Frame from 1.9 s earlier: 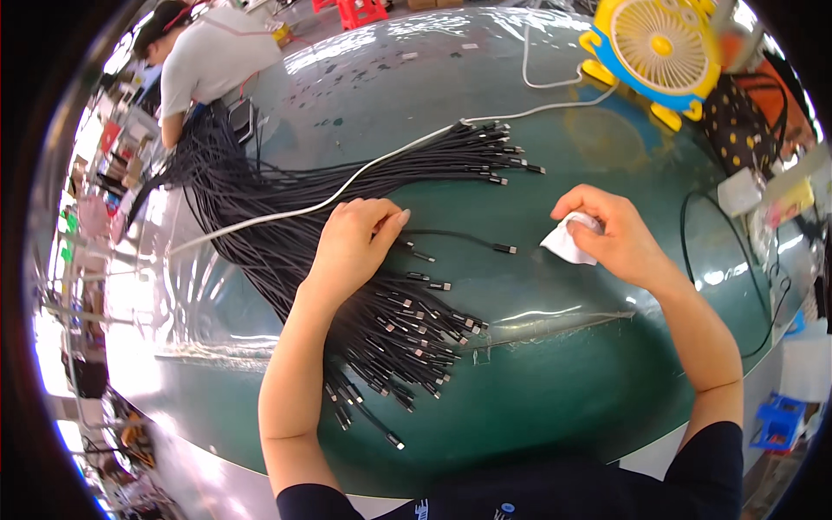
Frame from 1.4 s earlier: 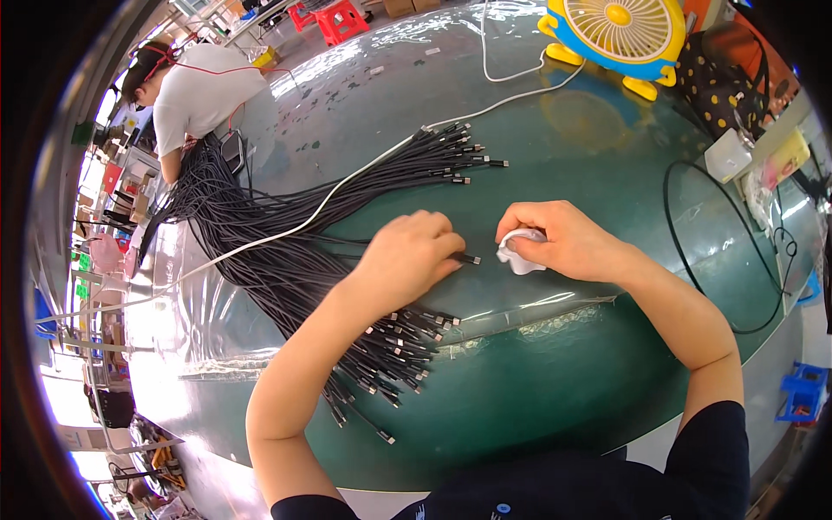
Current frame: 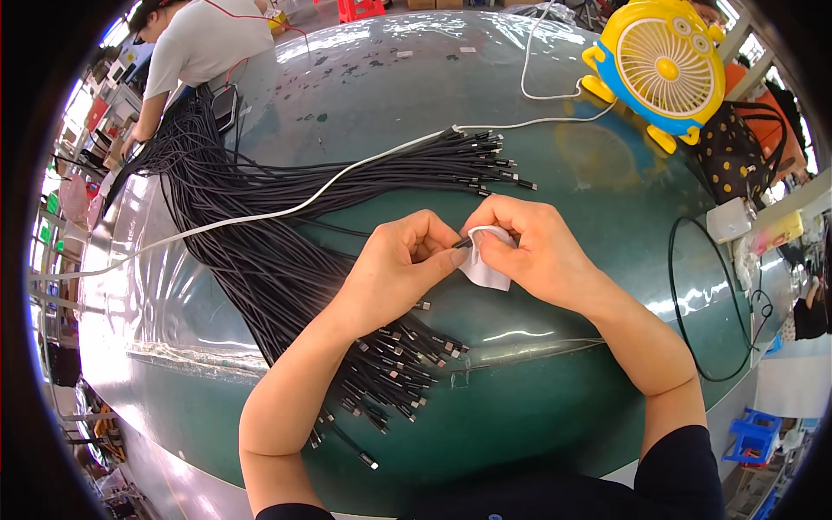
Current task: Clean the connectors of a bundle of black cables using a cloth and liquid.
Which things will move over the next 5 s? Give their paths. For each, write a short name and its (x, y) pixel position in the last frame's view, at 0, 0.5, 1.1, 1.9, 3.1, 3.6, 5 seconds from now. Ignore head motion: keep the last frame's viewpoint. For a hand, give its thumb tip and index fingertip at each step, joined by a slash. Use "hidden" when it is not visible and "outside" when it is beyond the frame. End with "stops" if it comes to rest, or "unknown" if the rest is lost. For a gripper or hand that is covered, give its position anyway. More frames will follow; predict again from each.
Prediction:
white cleaning cloth: (486, 261) (482, 255) (573, 277) (546, 261) (395, 281) (467, 194) (464, 220)
bunch of black cables: (426, 181) (426, 181) (426, 181) (421, 167) (342, 176) (393, 182) (406, 193)
left hand: (461, 254)/(451, 255) (457, 244)/(449, 246) (440, 266)/(429, 259) (410, 177)/(400, 173) (381, 167)/(392, 173) (423, 181)/(426, 191) (439, 203)/(428, 205)
right hand: (483, 245)/(475, 239) (485, 236)/(474, 230) (573, 259)/(571, 261) (543, 243)/(540, 245) (404, 284)/(385, 263) (462, 166)/(448, 155) (461, 183)/(466, 205)

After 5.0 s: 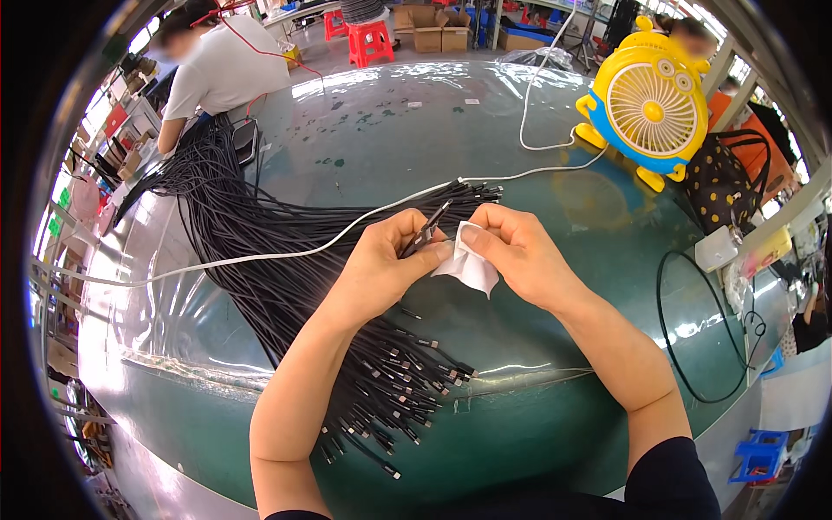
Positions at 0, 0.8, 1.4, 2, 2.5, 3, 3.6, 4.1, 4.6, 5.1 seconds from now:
white cleaning cloth: (468, 263) (497, 308) (448, 260) (445, 262) (454, 265) (455, 299) (457, 254) (458, 264) (480, 335) (461, 250)
bunch of black cables: (419, 238) (399, 214) (397, 203) (412, 219) (409, 221) (413, 205) (421, 219) (427, 225) (410, 209) (407, 223)
left hand: (446, 248)/(437, 249) (424, 225)/(423, 232) (410, 209)/(416, 221) (421, 231)/(415, 256) (429, 245)/(421, 247) (422, 222)/(422, 236) (430, 230)/(425, 254) (442, 242)/(436, 248) (420, 215)/(432, 233) (429, 231)/(437, 256)
right hand: (465, 231)/(469, 249) (494, 292)/(501, 298) (451, 240)/(445, 225) (435, 233)/(441, 238) (449, 235)/(446, 233) (448, 280)/(459, 285) (446, 226)/(447, 228) (458, 236)/(455, 239) (472, 300)/(466, 296) (457, 226)/(451, 225)

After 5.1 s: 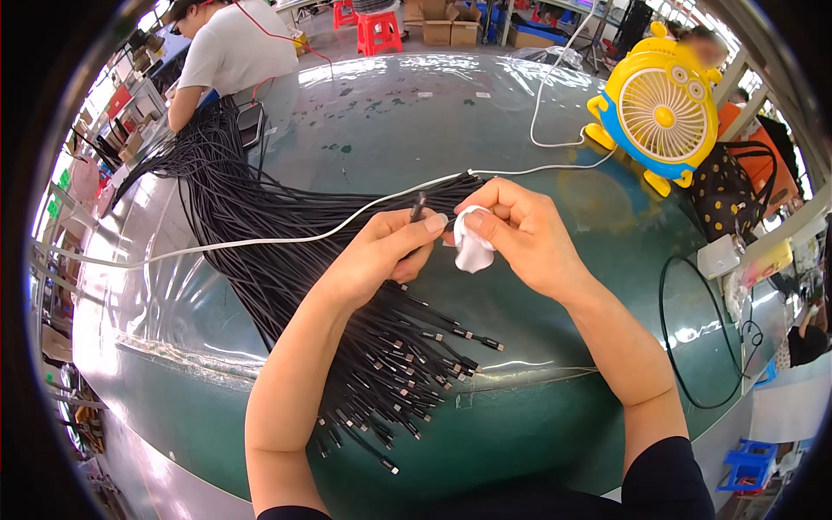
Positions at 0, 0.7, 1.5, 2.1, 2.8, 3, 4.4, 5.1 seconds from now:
white cleaning cloth: (472, 242) (478, 259) (465, 253) (463, 254) (475, 253) (478, 268) (478, 255) (686, 265)
bunch of black cables: (419, 212) (428, 227) (448, 220) (448, 216) (454, 233) (456, 243) (466, 243) hidden
left hand: (441, 220)/(447, 247) (456, 238)/(450, 247) (441, 231)/(438, 237) (448, 234)/(435, 246) (451, 231)/(453, 265) (452, 237)/(446, 271) (462, 244)/(451, 253) (421, 236)/(430, 212)
right hand: (469, 217)/(463, 216) (478, 233)/(479, 240) (458, 229)/(463, 227) (462, 232)/(462, 236) (468, 229)/(470, 231) (475, 242)/(478, 241) (476, 228)/(479, 235) (702, 262)/(697, 257)

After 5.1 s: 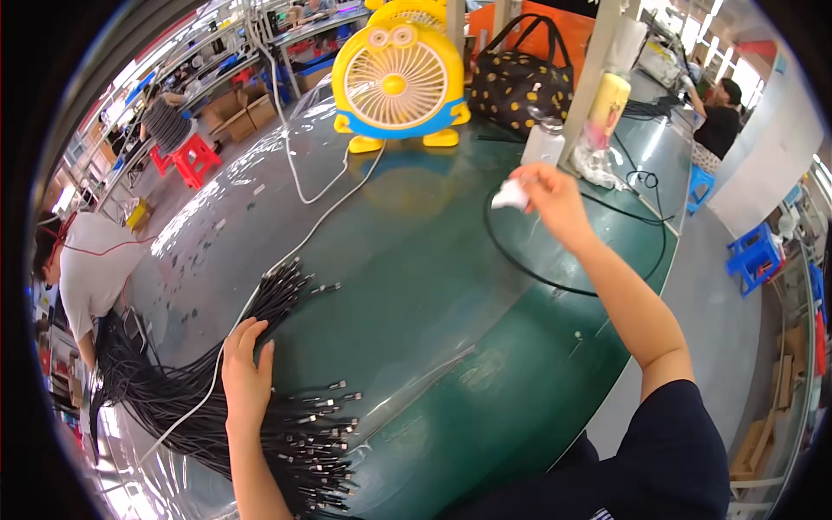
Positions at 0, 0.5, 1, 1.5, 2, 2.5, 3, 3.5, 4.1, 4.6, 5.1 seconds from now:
white cleaning cloth: (510, 195) (560, 128) (587, 125) (575, 123) (561, 122) (307, 347) (289, 321) (281, 327) (280, 339) (289, 346) (289, 336)
bunch of black cables: (269, 308) (279, 301) (284, 306) (259, 275) (219, 325) (216, 345) (245, 344) (255, 351) (246, 357) (262, 355) (271, 354)
left hand: (269, 344)/(262, 324) (278, 326)/(271, 311) (279, 320)/(273, 309) (267, 290)/(269, 300) (230, 318)/(242, 317) (222, 333)/(236, 331) (249, 337)/(259, 340) (263, 342)/(271, 349) (259, 347)/(277, 357) (269, 349)/(267, 356) (281, 349)/(275, 360)
right hand: (522, 180)/(517, 179) (548, 130)/(567, 122) (588, 118)/(587, 110) (572, 120)/(571, 117) (550, 124)/(548, 120) (293, 336)/(292, 338) (272, 311)/(269, 303) (268, 318)/(269, 315) (264, 330)/(271, 333) (275, 332)/(269, 325) (268, 325)/(273, 322)

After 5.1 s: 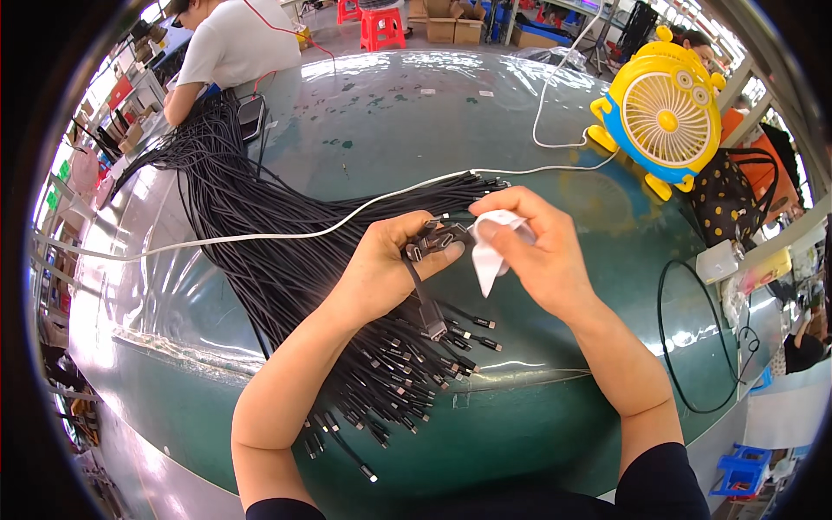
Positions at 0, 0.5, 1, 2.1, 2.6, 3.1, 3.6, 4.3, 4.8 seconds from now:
white cleaning cloth: (493, 248) (513, 284) (456, 242) (496, 269) (467, 244) (470, 259) (508, 266) (480, 252) (493, 250)
bunch of black cables: (425, 246) (381, 197) (394, 217) (381, 195) (392, 219) (426, 234) (400, 206) (407, 223) (414, 228)
left hand: (459, 252)/(439, 257) (423, 205)/(421, 211) (430, 221)/(438, 239) (422, 199)/(430, 216) (438, 223)/(443, 243) (453, 242)/(443, 243) (437, 212)/(446, 238) (452, 237)/(459, 265) (455, 247)/(458, 258)
right hand: (483, 221)/(481, 222) (506, 265)/(509, 264) (462, 215)/(452, 213) (488, 256)/(483, 252) (465, 222)/(456, 215) (474, 232)/(466, 221) (501, 259)/(491, 233) (475, 233)/(470, 232) (482, 246)/(483, 234)

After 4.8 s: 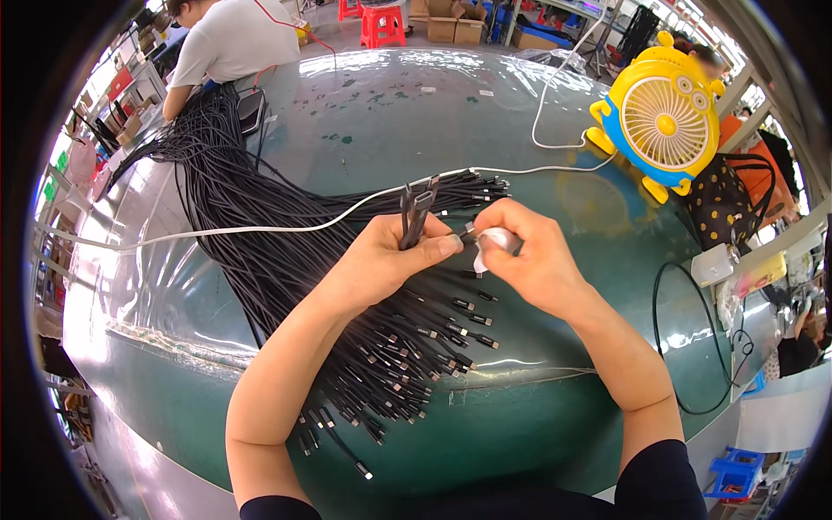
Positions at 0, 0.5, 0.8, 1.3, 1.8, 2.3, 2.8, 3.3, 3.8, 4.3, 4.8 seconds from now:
white cleaning cloth: (491, 247) (486, 258) (517, 290) (480, 245) (472, 236) (447, 248) (474, 241) (457, 244) (470, 247) (482, 284) (483, 232)
bunch of black cables: (413, 224) (424, 235) (400, 205) (383, 196) (392, 203) (394, 219) (386, 198) (406, 214) (418, 214) (408, 188) (434, 213)
left hand: (454, 243)/(456, 254) (456, 245)/(449, 252) (438, 222)/(431, 237) (424, 204)/(429, 209) (431, 211)/(440, 214) (440, 232)/(441, 230) (428, 213)/(432, 223) (436, 234)/(428, 261) (442, 234)/(435, 240) (430, 206)/(441, 226) (448, 239)/(452, 267)
right hand: (481, 243)/(482, 231) (489, 246)/(478, 244) (513, 284)/(508, 271) (491, 226)/(480, 219) (484, 225)/(481, 214) (463, 242)/(462, 217) (485, 221)/(486, 217) (451, 226)/(447, 224) (468, 226)/(460, 212) (483, 270)/(473, 258) (488, 214)/(475, 194)

